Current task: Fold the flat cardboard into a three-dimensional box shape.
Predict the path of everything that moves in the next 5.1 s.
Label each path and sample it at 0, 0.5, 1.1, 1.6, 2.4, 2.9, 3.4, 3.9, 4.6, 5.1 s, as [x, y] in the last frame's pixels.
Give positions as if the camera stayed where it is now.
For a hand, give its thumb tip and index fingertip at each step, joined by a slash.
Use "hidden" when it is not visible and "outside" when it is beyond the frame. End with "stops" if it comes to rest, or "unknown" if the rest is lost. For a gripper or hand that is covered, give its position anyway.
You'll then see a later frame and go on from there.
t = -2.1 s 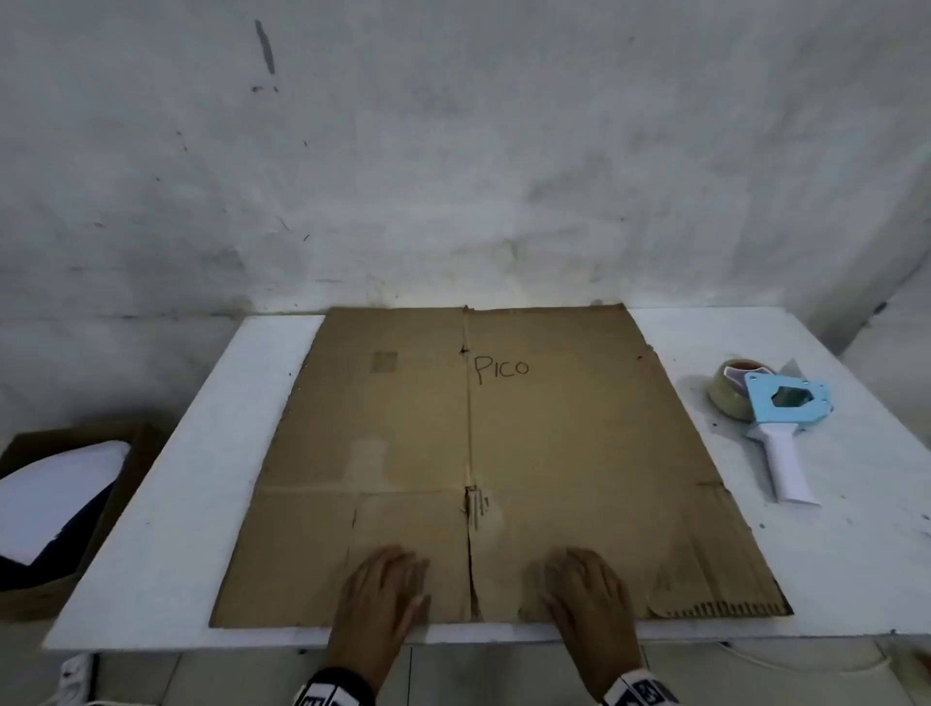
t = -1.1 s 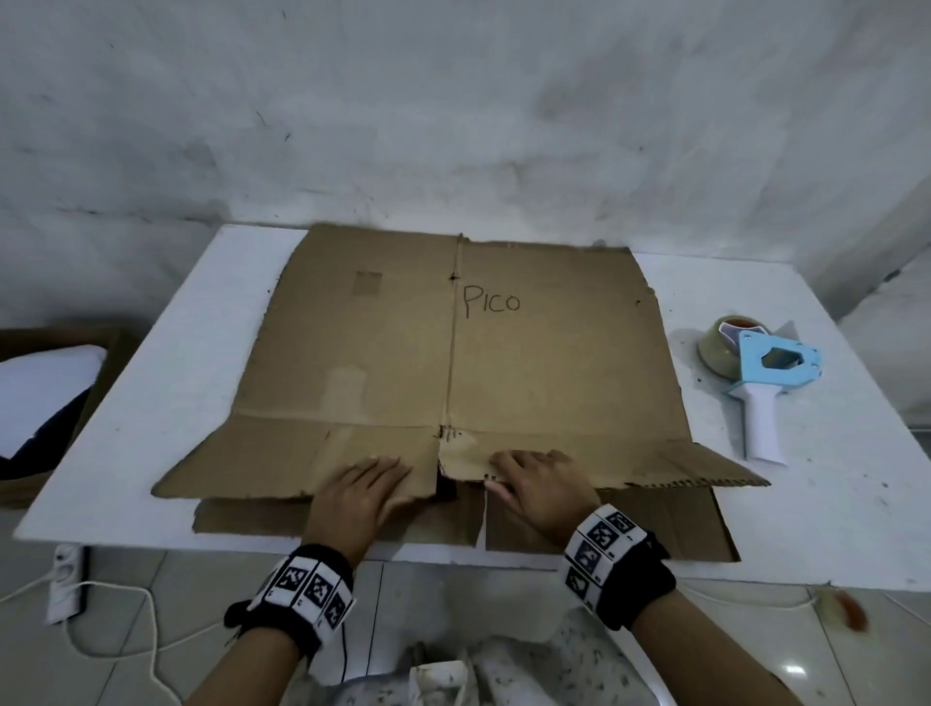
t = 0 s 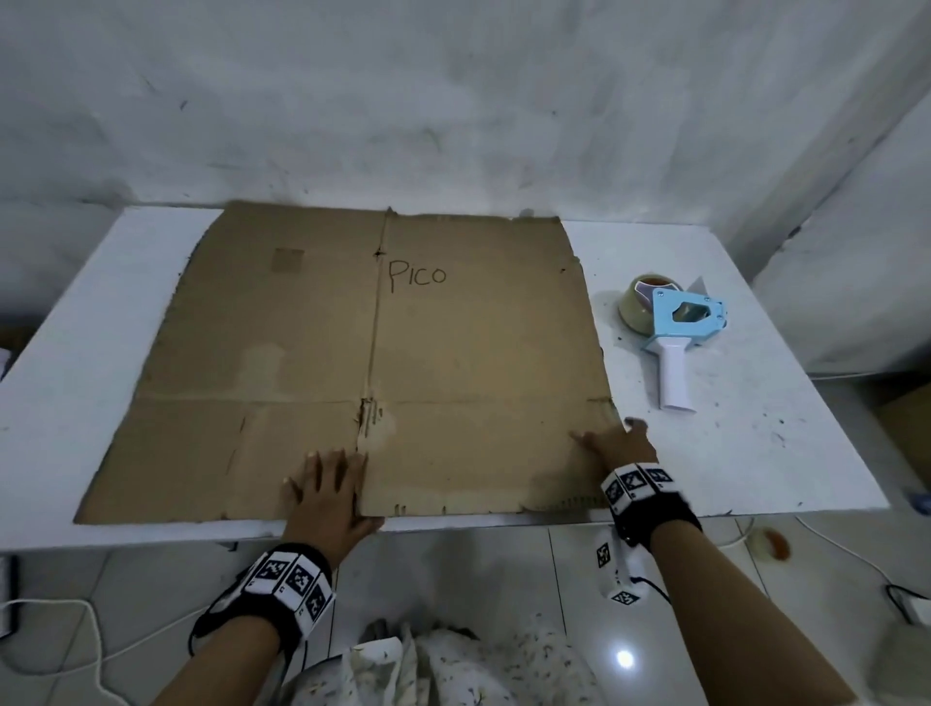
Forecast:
brown cardboard box: [375, 364] [372, 366] [372, 342] [375, 340] [372, 339] [373, 325] [369, 246] [365, 269] [368, 291] [367, 288]
left hand: [388, 513]/[358, 448] [370, 516]/[354, 444] [321, 475]/[359, 433] [350, 412]/[363, 396] [356, 403]/[368, 393] [347, 427]/[359, 384] [224, 150]/[214, 121] [213, 21]/outside [228, 78]/[239, 58] [232, 79]/[236, 65]
right hand: [569, 431]/[621, 423] [618, 431]/[619, 402] [497, 435]/[495, 414] [464, 547]/[447, 494] [575, 537]/[542, 492] [473, 394]/[466, 386] [459, 124]/[451, 96] [459, 21]/outside [486, 165]/[394, 48] [418, 325]/[412, 287]

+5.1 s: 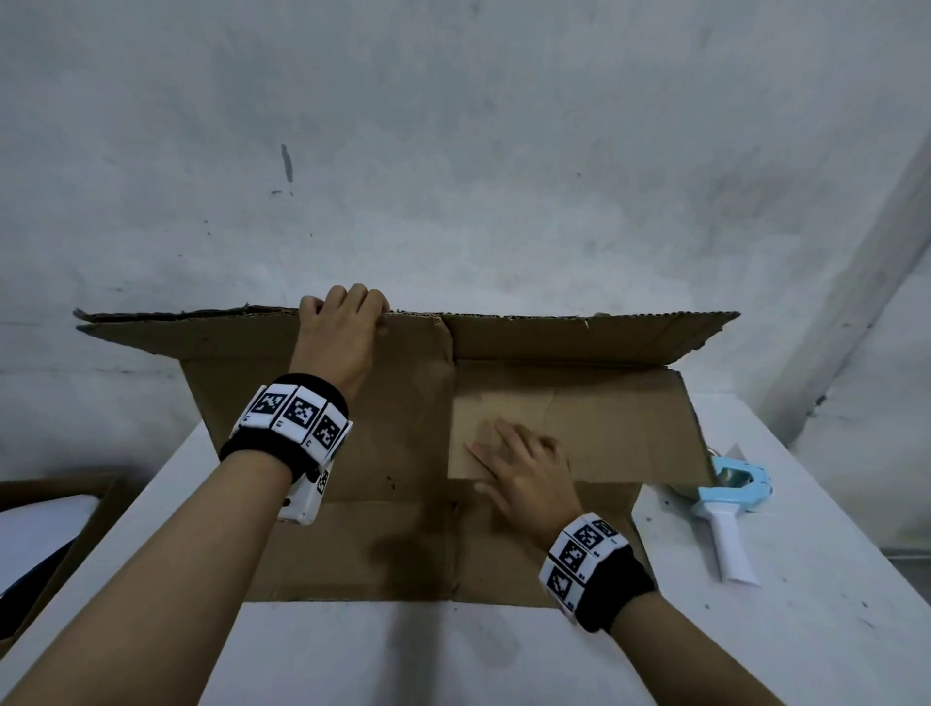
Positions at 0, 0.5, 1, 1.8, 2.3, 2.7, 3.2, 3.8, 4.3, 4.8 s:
brown cardboard box: [436, 451] [434, 448] [435, 464] [423, 473] [412, 474] [421, 473] [437, 450] [434, 469] [431, 453] [422, 458]
left hand: [375, 319]/[376, 309] [362, 342]/[366, 335] [366, 341]/[369, 333] [227, 310]/[239, 303] [222, 353]/[229, 349] [295, 469]/[279, 408] [311, 435]/[297, 371] [317, 423]/[302, 362] [320, 427]/[306, 360] [241, 380]/[248, 359]
right hand: [483, 486]/[477, 452] [497, 392]/[499, 312] [443, 400]/[457, 339] [387, 341]/[382, 335] [356, 305]/[374, 315] [375, 285]/[362, 293] [387, 307]/[364, 248] [384, 372]/[386, 371] [436, 409]/[442, 381] [465, 426]/[460, 420]

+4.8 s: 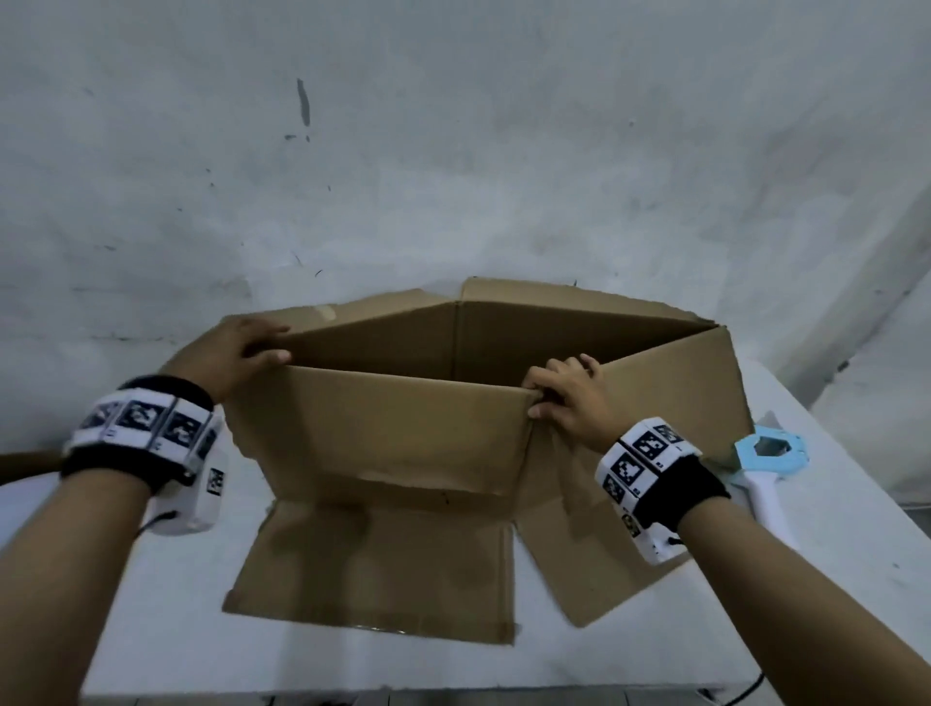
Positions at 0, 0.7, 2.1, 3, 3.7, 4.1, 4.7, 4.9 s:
brown cardboard box: [487, 437] [483, 454] [431, 361] [488, 395] [504, 429] [509, 437] [516, 456] [512, 457]
left hand: [287, 355]/[289, 331] [288, 386]/[266, 385] [170, 245]/[151, 270] [279, 279]/[260, 302] [336, 341]/[328, 350] [333, 364]/[334, 361] [338, 404]/[343, 382] [349, 421]/[334, 391]
right hand: [532, 403]/[524, 396] [544, 394]/[580, 385] [661, 289]/[620, 248] [704, 293]/[659, 265] [675, 374]/[652, 346] [669, 385]/[651, 348] [694, 394]/[679, 376] [691, 432]/[694, 407]

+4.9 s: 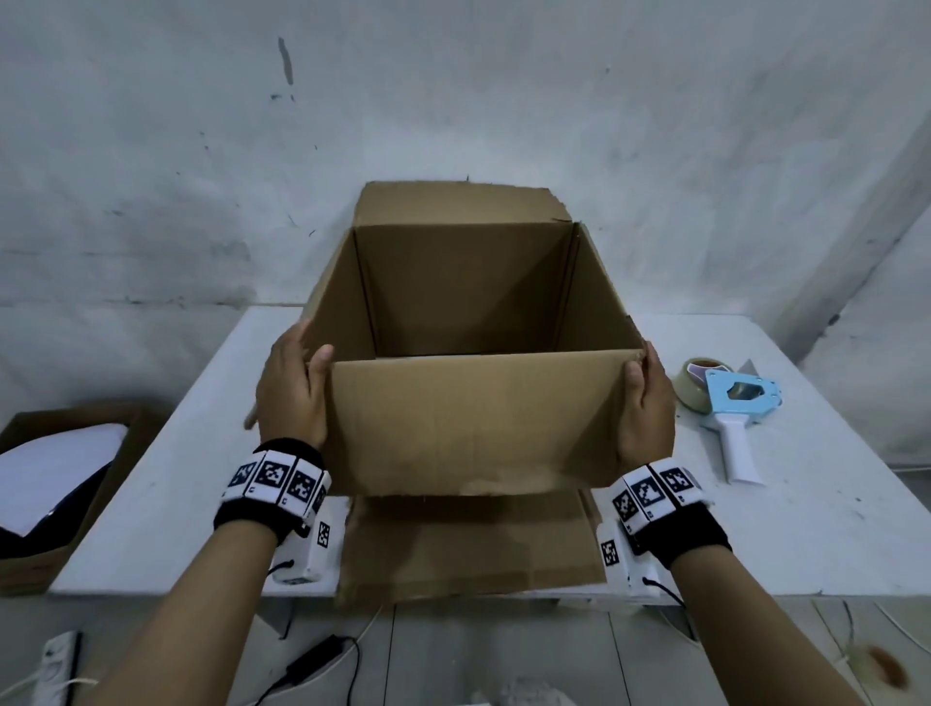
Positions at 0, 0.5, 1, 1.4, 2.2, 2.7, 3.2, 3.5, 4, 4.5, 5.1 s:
brown cardboard box: [468, 381] [485, 373] [500, 388] [500, 392] [458, 381] [457, 373] [501, 360] [568, 343] [534, 341] [525, 334] [543, 343]
left hand: [318, 345]/[307, 322] [529, 387]/[506, 334] [551, 400]/[535, 336] [410, 408]/[362, 388] [399, 366]/[406, 347] [543, 365]/[533, 323] [582, 339]/[543, 345] [678, 264]/[630, 260] [603, 269]/[575, 272] [614, 269]/[574, 249] [626, 269]/[575, 250]
right hand: [636, 358]/[646, 339] [660, 357]/[686, 332] [591, 382]/[583, 324] [599, 383]/[586, 331] [580, 388]/[581, 340] [587, 379]/[574, 351] [608, 298]/[590, 270] [616, 294]/[587, 277] [618, 214]/[596, 216] [579, 178]/[568, 181] [578, 215]/[552, 206]

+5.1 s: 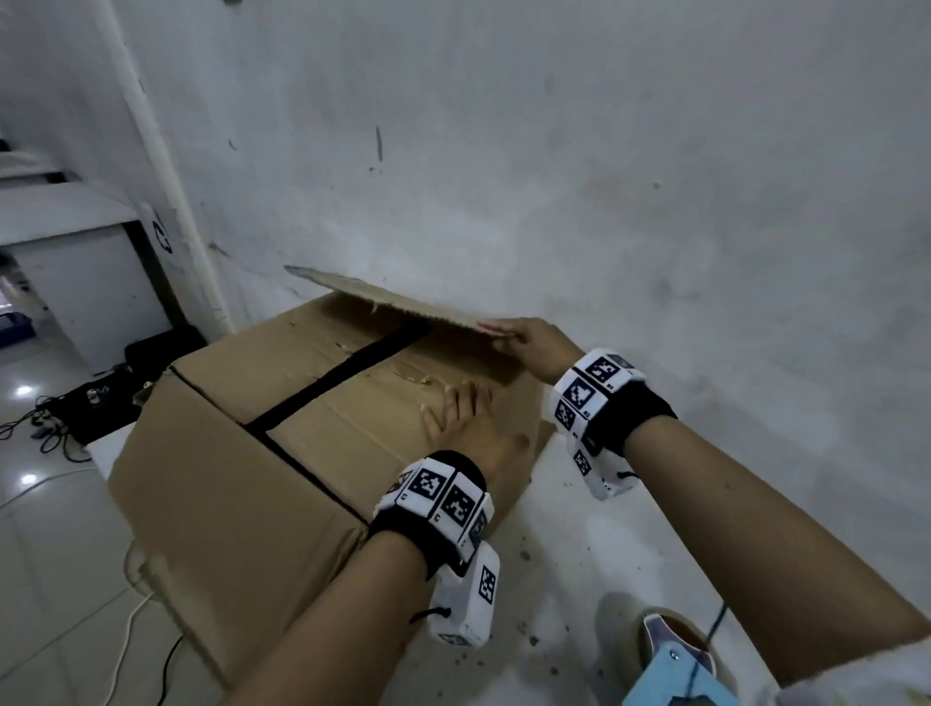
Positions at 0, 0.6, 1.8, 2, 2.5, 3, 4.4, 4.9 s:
brown cardboard box: [320, 459] [323, 455] [346, 481] [362, 461] [360, 454] [356, 462] stops
blue tape dispenser with tape roll: [678, 670] [678, 670] [678, 670] [678, 670] [678, 670] [678, 670] [536, 551] [342, 475]
left hand: [517, 429]/[481, 380] [494, 439]/[486, 417] [279, 481]/[268, 414] [358, 501]/[361, 452] [387, 519]/[376, 443] [473, 684]/[471, 600] [437, 632]/[458, 618] [118, 566]/[159, 559]
right hand: [493, 342]/[479, 323] [479, 415]/[469, 393] [293, 477]/[291, 381] [415, 510]/[409, 445] [406, 523]/[409, 451] [581, 673]/[586, 638] outside outside

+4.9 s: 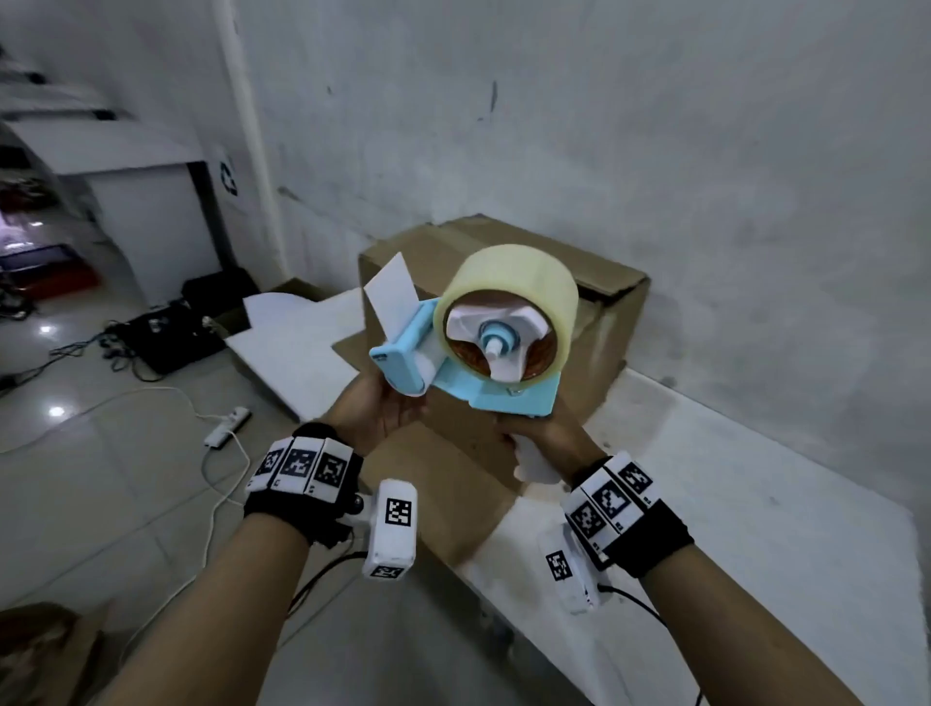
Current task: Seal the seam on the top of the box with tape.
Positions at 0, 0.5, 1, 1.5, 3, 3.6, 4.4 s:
blue tape dispenser with tape roll: [483, 349] [289, 246] [313, 129] [450, 161] [477, 210] [482, 215] [519, 209]
left hand: [412, 346]/[430, 348] [259, 281]/[256, 272] [273, 172]/[278, 178] [394, 192]/[399, 200] [409, 224]/[415, 231] [436, 248]/[452, 221] [434, 246]/[444, 230]
right hand: [499, 427]/[507, 423] [282, 314]/[295, 323] [317, 202]/[323, 201] [450, 203]/[460, 192] [482, 241]/[475, 223] [485, 247]/[478, 232] [527, 253]/[530, 233]

